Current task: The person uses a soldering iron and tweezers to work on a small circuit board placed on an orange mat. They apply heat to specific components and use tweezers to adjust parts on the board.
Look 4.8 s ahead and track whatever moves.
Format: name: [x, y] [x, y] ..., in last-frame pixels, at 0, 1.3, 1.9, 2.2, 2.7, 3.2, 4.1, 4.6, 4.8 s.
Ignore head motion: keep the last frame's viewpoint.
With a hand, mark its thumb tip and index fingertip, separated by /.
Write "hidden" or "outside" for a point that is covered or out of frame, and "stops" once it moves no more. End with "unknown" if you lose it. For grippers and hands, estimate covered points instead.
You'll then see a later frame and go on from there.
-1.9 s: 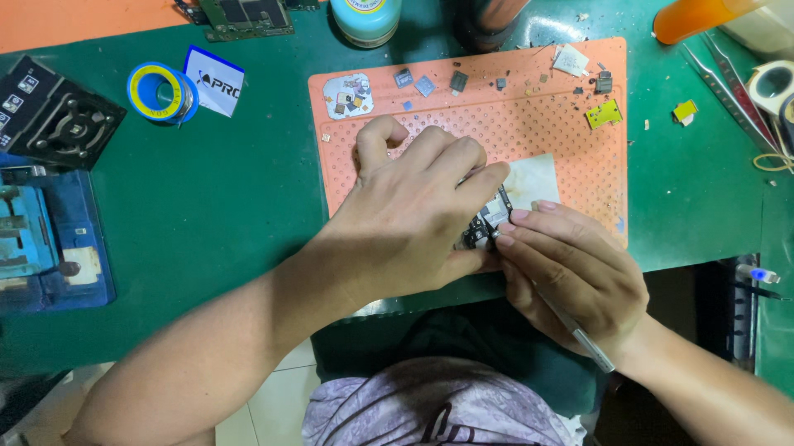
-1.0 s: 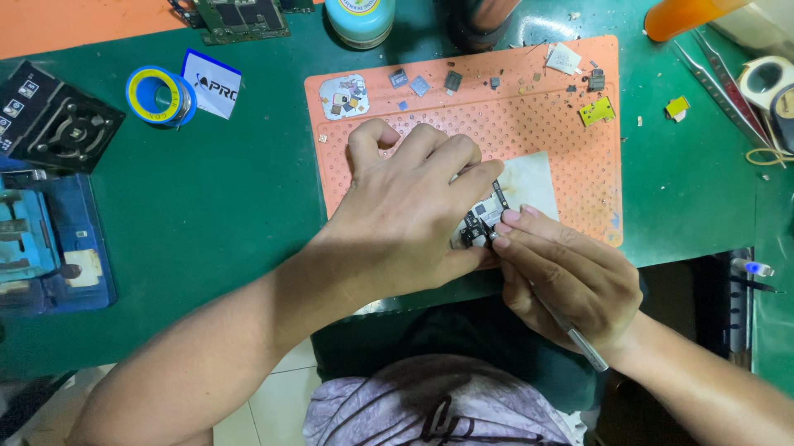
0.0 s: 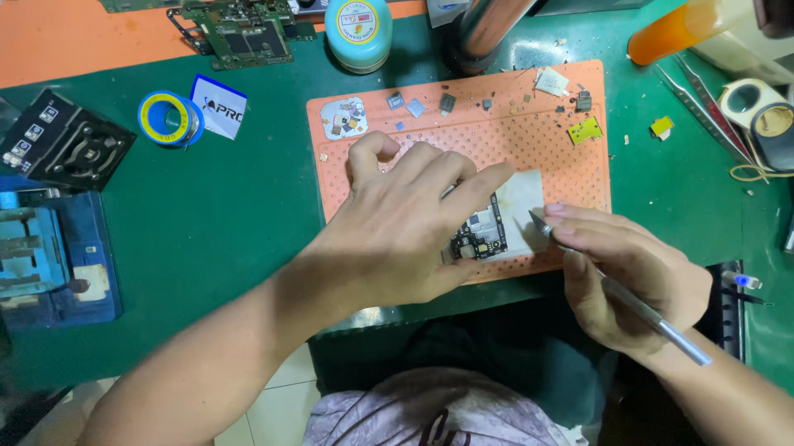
small phone circuit board: [478, 230] [476, 232] [472, 227] [480, 224] [473, 216] [494, 232] [489, 228] stops
silver precision knife: [618, 289] [582, 310] [597, 314] [675, 204] [704, 142] [722, 157] stops
left hand: [483, 273]/[503, 175] [478, 258]/[526, 169] [486, 277]/[521, 153] [484, 274]/[532, 160] [503, 268]/[534, 168] [510, 239]/[529, 199] unknown
right hand: [570, 253]/[556, 238] [529, 278]/[517, 253] [559, 287]/[525, 252] [684, 220]/[693, 217] [779, 159]/[755, 188] unknown

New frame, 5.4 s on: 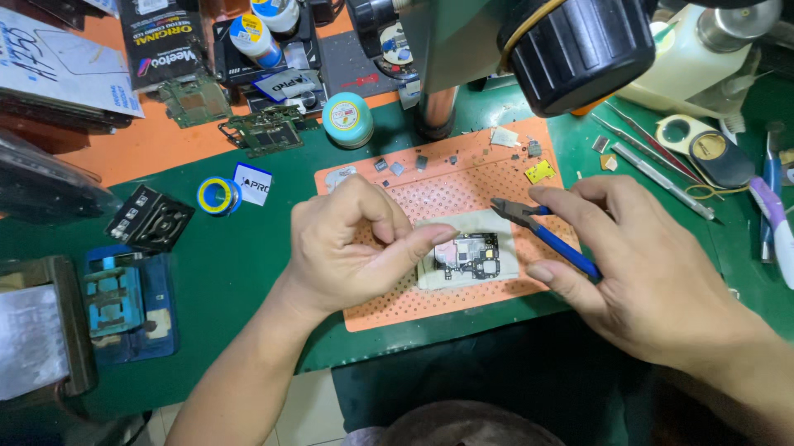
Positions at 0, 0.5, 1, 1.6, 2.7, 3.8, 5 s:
blue-handled cutting pliers: [546, 229] [528, 235] [544, 199] [523, 248] [520, 247] [520, 250] [520, 240]
left hand: [453, 237]/[389, 239] [461, 281]/[450, 238] [477, 298]/[478, 223] [468, 290]/[447, 217] [473, 288]/[440, 218] [470, 291]/[450, 215] [469, 274]/[450, 207]
right hand: [534, 265]/[534, 196] [516, 256]/[528, 209] [513, 255]/[509, 222] [521, 269]/[526, 217] [516, 268]/[521, 226] [521, 270]/[517, 225] [522, 255]/[517, 217]

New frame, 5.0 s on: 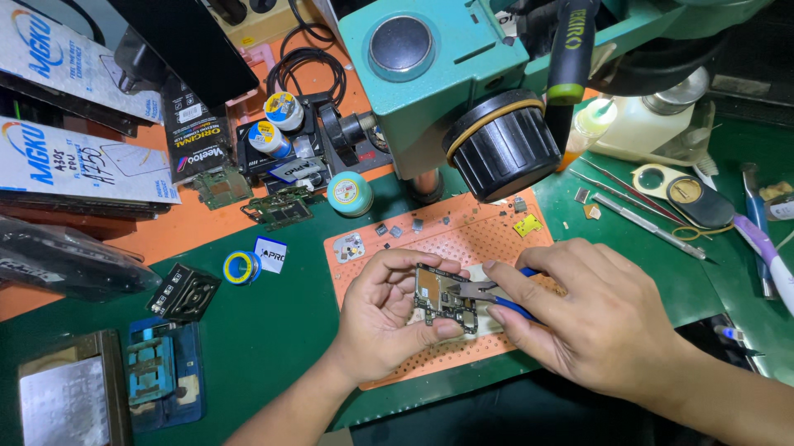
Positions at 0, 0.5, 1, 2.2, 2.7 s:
small phone circuit board: [445, 300] [447, 301] [449, 301] [447, 313] [443, 329]
blue-handled cutting pliers: [495, 294] [497, 295] [497, 297] [498, 304] [492, 323]
left hand: [453, 327]/[434, 267] [456, 332]/[435, 269] [458, 334]/[435, 270] [456, 345]/[441, 276] [454, 347]/[438, 292]
right hand: [499, 307]/[491, 273] [501, 311]/[494, 273] [497, 313]/[492, 275] [499, 316]/[492, 286] [497, 331]/[494, 307]

